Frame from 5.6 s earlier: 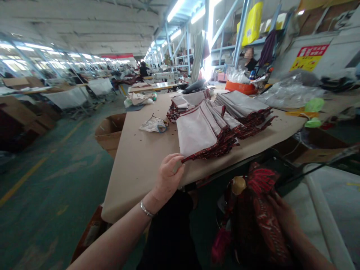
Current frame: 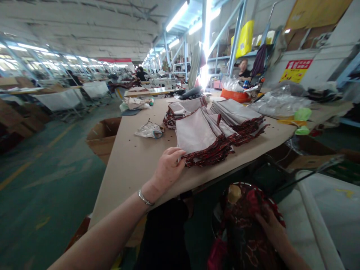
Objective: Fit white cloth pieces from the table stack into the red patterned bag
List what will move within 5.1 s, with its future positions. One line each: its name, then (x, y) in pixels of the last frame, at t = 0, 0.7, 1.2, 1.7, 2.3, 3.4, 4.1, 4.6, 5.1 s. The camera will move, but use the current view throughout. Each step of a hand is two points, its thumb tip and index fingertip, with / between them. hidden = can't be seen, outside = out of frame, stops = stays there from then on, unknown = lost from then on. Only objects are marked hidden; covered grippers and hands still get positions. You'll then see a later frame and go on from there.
red patterned fabric sleeve with white lining: (247, 221) (238, 226) (238, 226) (238, 226) (238, 226) hidden hidden hidden hidden
red patterned fabric sleeve with white lining: (194, 133) (193, 132) (186, 133) (181, 134) (192, 123) (256, 222) (232, 195) (235, 203) (237, 214)
left hand: (183, 158)/(187, 155) (182, 149)/(187, 151) (180, 151)/(182, 151) (183, 147)/(185, 148) (173, 118)/(179, 117) (279, 263)/(273, 269) (228, 191)/(226, 193) (224, 200)/(226, 205) (220, 199)/(220, 192)
right hand: (258, 211)/(259, 207) (243, 196)/(235, 189) (190, 150)/(191, 152) (188, 150)/(191, 150) (197, 132)/(195, 131) (292, 256)/(280, 250) (234, 184)/(233, 185) unknown

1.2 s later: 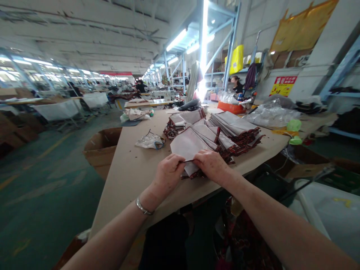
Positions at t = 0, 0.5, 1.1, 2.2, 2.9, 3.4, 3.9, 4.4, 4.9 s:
red patterned fabric sleeve with white lining: (188, 145) (184, 146) (195, 135) (262, 234) (235, 207) (239, 216) (242, 227) (222, 209) (258, 179)
left hand: (184, 162)/(186, 162) (187, 158)/(189, 159) (178, 132)/(184, 130) outside (231, 202)/(230, 205) (228, 212)/(230, 218) (224, 211)/(223, 204) unknown
right hand: (193, 161)/(194, 163) (191, 161)/(194, 161) (199, 143)/(197, 142) (301, 269)/(289, 264) (237, 195)/(236, 196) unknown

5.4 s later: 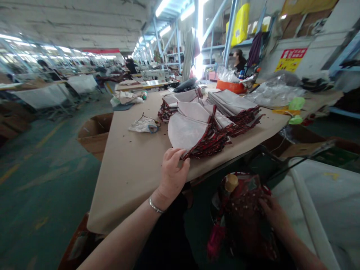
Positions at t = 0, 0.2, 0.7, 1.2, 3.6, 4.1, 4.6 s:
red patterned fabric sleeve with white lining: (186, 133) (185, 132) (177, 131) (175, 137) (222, 182) (223, 190) (224, 199)
left hand: (186, 158)/(187, 152) (184, 154)/(188, 154) (178, 154)/(180, 156) (161, 161)/(164, 162) unknown
right hand: (261, 198)/(260, 196) (259, 192)/(257, 188) (179, 151)/(182, 153) (191, 136)/(189, 137) (222, 182)/(218, 183) unknown

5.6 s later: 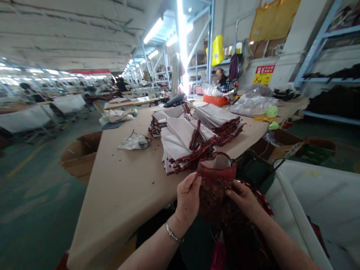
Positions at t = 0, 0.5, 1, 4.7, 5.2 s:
red patterned fabric sleeve with white lining: (215, 184) (215, 166) (262, 186) hidden hidden
red patterned fabric sleeve with white lining: (181, 131) (181, 131) (184, 130) (226, 184) (224, 208)
left hand: (203, 180)/(206, 180) (211, 155)/(212, 160) (192, 126)/(191, 123) (220, 179)/(221, 186) unknown
right hand: (225, 191)/(220, 182) (227, 172)/(221, 163) (264, 180)/(260, 178) (226, 180)/(226, 182) (223, 193)/(220, 201)

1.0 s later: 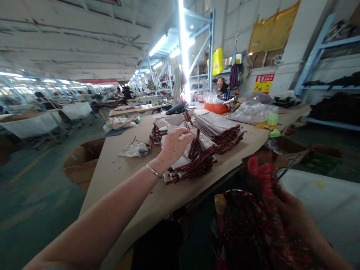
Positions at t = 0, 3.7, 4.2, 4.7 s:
red patterned fabric sleeve with white lining: (184, 139) (227, 195) (224, 221) (225, 210)
left hand: (191, 135)/(191, 132) (220, 190)/(221, 197) unknown
right hand: (266, 192)/(261, 189) (226, 190)/(227, 193) (224, 205)/(220, 213) (226, 214)/(229, 226)

